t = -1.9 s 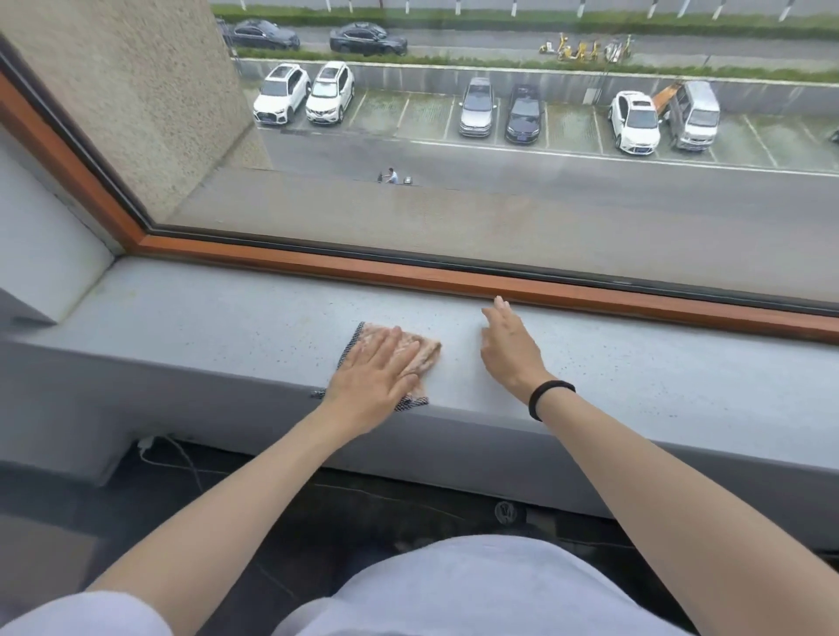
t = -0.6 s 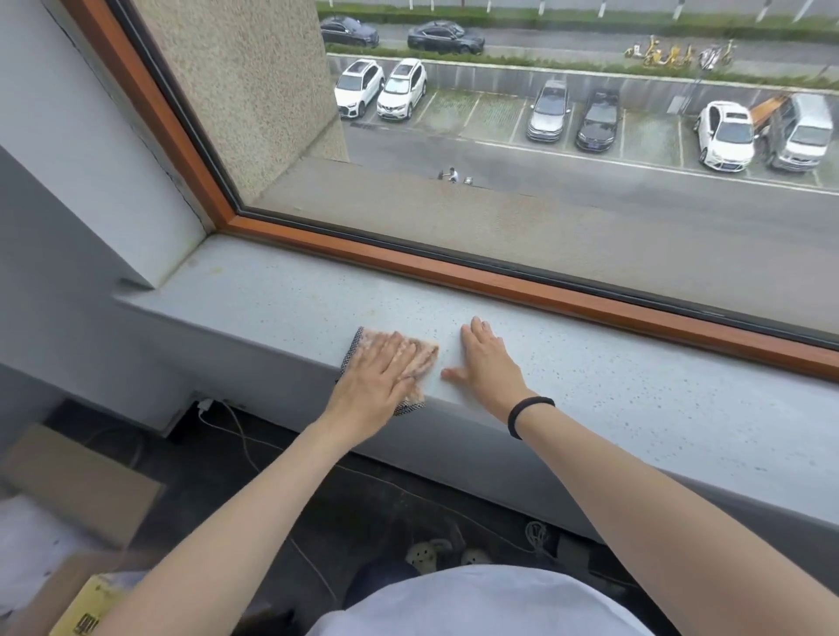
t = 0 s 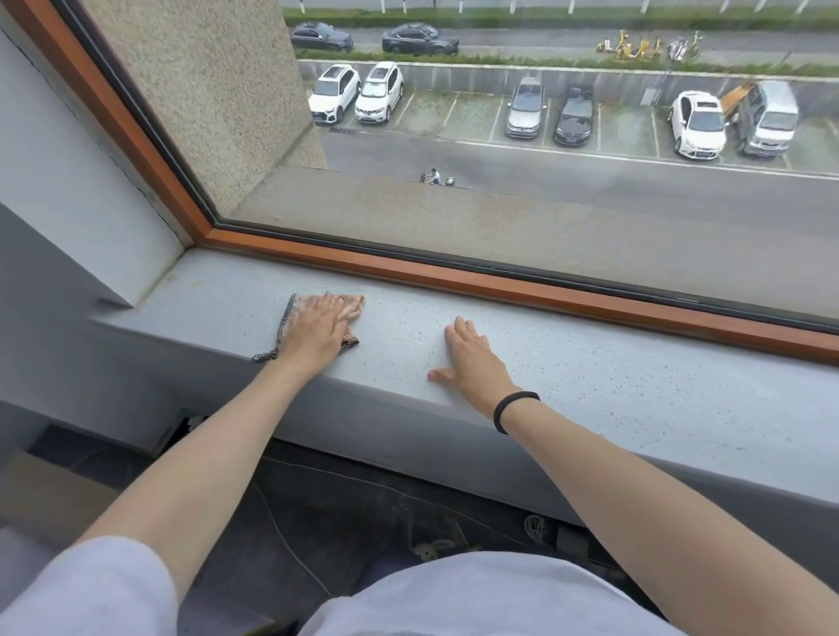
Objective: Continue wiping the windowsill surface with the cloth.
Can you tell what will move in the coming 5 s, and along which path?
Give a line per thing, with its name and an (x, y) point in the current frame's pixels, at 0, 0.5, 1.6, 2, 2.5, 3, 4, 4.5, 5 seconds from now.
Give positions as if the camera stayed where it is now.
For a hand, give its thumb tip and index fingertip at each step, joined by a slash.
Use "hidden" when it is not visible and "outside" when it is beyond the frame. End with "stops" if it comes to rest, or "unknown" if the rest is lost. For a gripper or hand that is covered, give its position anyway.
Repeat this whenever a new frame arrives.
small pink cleaning cloth with gray trim: (320, 323) (344, 337) (344, 328) (354, 340) (353, 311) (350, 294) (393, 341) (288, 331) (274, 312)
left hand: (342, 316)/(338, 293) (373, 342)/(372, 314) (372, 336)/(366, 303) (373, 354)/(376, 319) (374, 323)/(371, 297) (376, 304)/(368, 275) (417, 353)/(416, 319) (302, 344)/(306, 312) (289, 326)/(298, 296)
right hand: (428, 370)/(449, 325) (427, 367)/(449, 316) (433, 367)/(453, 314) (435, 365)/(455, 313) (434, 361)/(454, 310) (439, 353)/(459, 330) (487, 335)/(477, 329) (392, 316)/(394, 310) (357, 311)/(365, 310)

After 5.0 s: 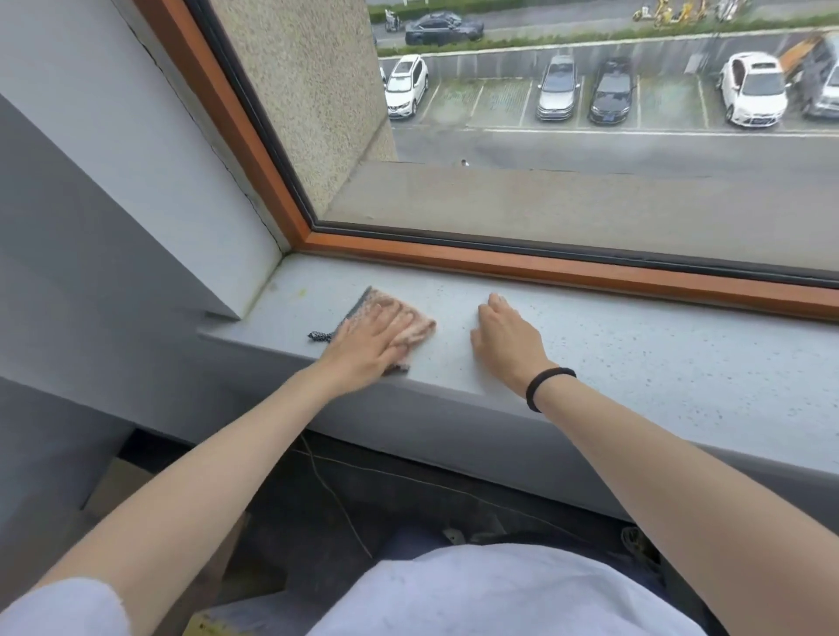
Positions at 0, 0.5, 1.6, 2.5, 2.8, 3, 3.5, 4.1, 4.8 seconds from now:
small pink cleaning cloth with gray trim: (385, 327) (398, 309) (440, 298) (381, 306) (302, 308) (299, 314) (281, 305) (291, 295) (274, 305)
left hand: (404, 342)/(409, 308) (424, 323)/(424, 290) (461, 309)/(468, 278) (409, 318)/(410, 288) (326, 313)/(316, 286) (316, 322)/(313, 294) (299, 305)/(294, 282) (315, 296)/(307, 274) (299, 311)/(292, 286)
right hand: (480, 322)/(486, 321) (496, 318)/(490, 324) (491, 327)/(473, 287) (429, 304)/(439, 300) (374, 345)/(404, 309) (371, 353)/(399, 298) (370, 352)/(396, 291) stops

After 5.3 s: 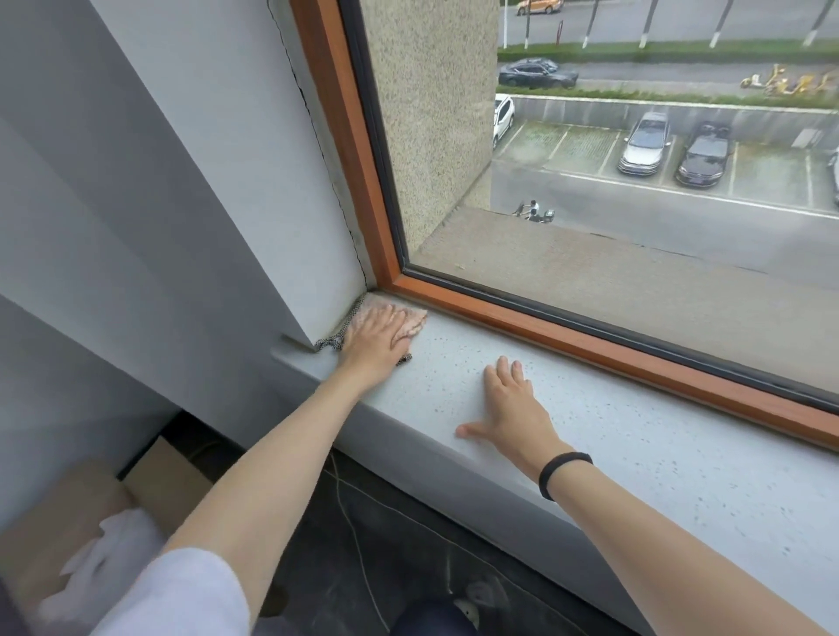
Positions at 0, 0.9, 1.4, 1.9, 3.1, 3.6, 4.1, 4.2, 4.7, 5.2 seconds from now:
small pink cleaning cloth with gray trim: (383, 327) (388, 313) (447, 342) (398, 379) (350, 344) (365, 352) (383, 359) (375, 344) (360, 325) (365, 315)
left hand: (408, 335)/(401, 307) (392, 325)/(410, 294) (446, 367)/(481, 331) (385, 413)/(419, 358) (356, 354)/(370, 337) (364, 355)/(373, 340) (374, 364)/(392, 348) (365, 349)/(380, 331) (351, 329)/(360, 313) (368, 318)/(382, 300)
right hand: (453, 427)/(487, 370) (451, 425)/(485, 369) (555, 408)/(550, 393) (469, 429)/(483, 387) (448, 464)/(475, 391) (452, 457)/(477, 387) (458, 444)/(482, 375) (459, 443)/(483, 374) (458, 434)/(482, 364) (460, 427)/(484, 355)

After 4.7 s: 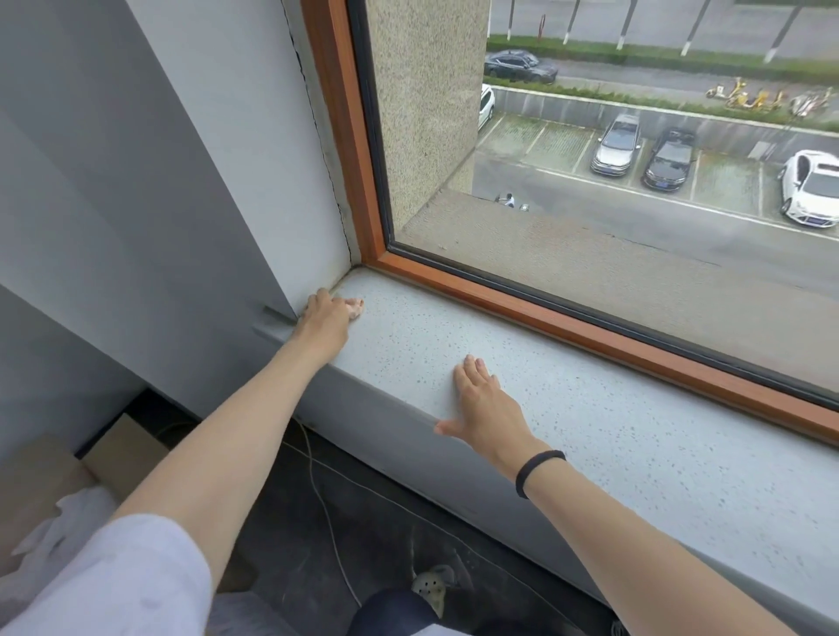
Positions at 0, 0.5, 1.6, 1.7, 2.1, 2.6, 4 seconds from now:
small pink cleaning cloth with gray trim: (337, 313) (342, 303) (335, 319) (336, 315) (345, 343) (307, 371) (250, 342)
left hand: (328, 317)/(337, 301) (345, 307)/(359, 289) (336, 323)/(341, 309) (340, 320)/(345, 304) (345, 349)/(363, 321) (296, 377)/(324, 339) (251, 337)/(276, 326)

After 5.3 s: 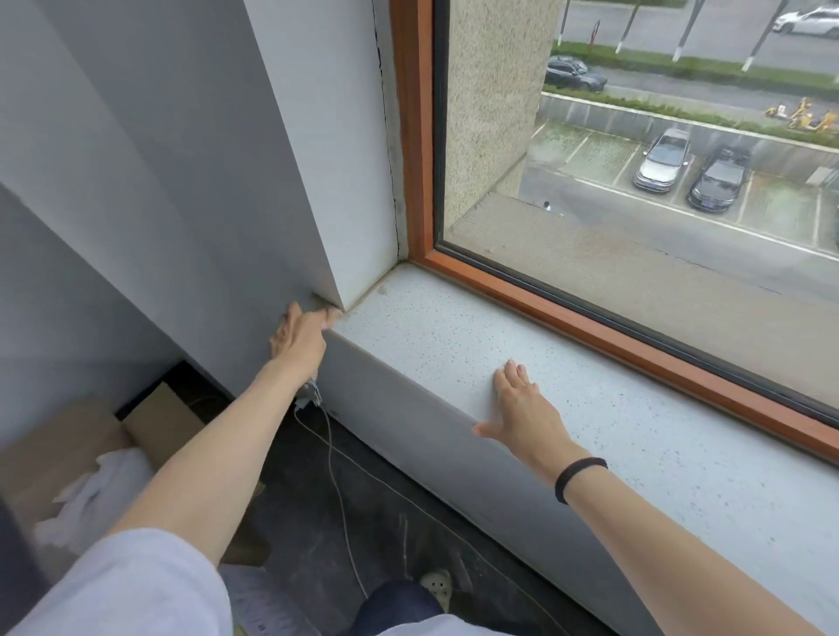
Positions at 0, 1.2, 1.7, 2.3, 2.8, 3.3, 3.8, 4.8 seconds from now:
small pink cleaning cloth with gray trim: (305, 332) (276, 332) (273, 314) (270, 316) (281, 302) (288, 311) (287, 326) (290, 322)
left hand: (307, 329)/(329, 318) (273, 337)/(305, 311) (268, 313)/(299, 291) (264, 312)/(297, 293) (283, 296)/(311, 285) (281, 308)/(314, 289) (294, 315)/(313, 311) (309, 312)/(318, 317)
right hand: (470, 426)/(497, 375) (402, 367)/(382, 333) (403, 359)/(381, 324) (400, 356)/(379, 317) (409, 349)/(387, 308) (412, 358)/(390, 316) stops

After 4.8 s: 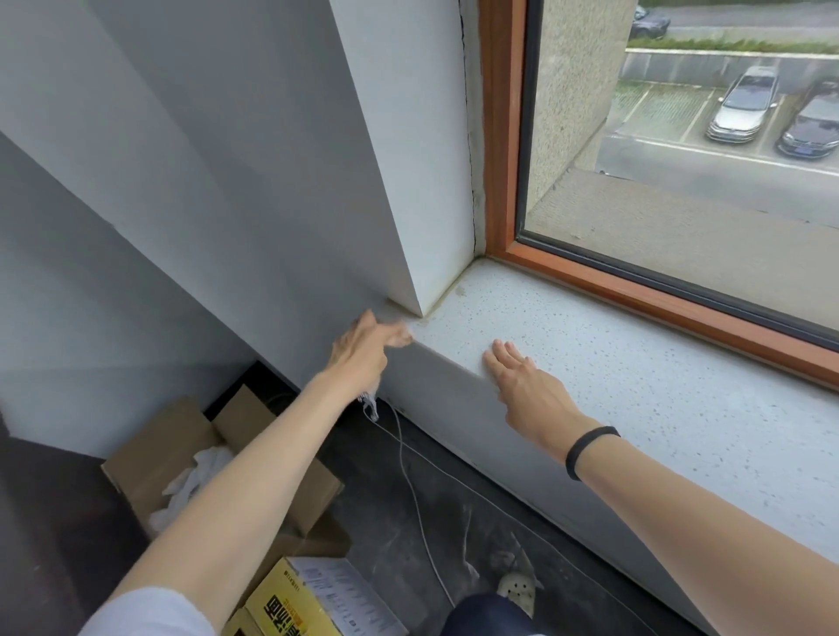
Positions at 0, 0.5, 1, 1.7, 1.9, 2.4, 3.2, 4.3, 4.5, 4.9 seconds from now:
small pink cleaning cloth with gray trim: (371, 346) (362, 337) (376, 351) (356, 342) (375, 360) (362, 345) (355, 348) (419, 326) (431, 322) (442, 326)
left hand: (390, 334)/(400, 338) (368, 338)/(386, 335) (390, 344)/(403, 345) (354, 336)/(374, 316) (357, 314)/(365, 335) (370, 311)/(372, 316) (355, 321)/(364, 322) unknown
right hand: (512, 383)/(484, 335) (512, 390)/(485, 339) (506, 393)/(479, 343) (495, 398)/(470, 346) (499, 400)/(472, 348) (493, 394)/(464, 342) (480, 393)/(452, 342) (494, 412)/(520, 334) (504, 413)/(521, 326) (516, 415)/(530, 329)

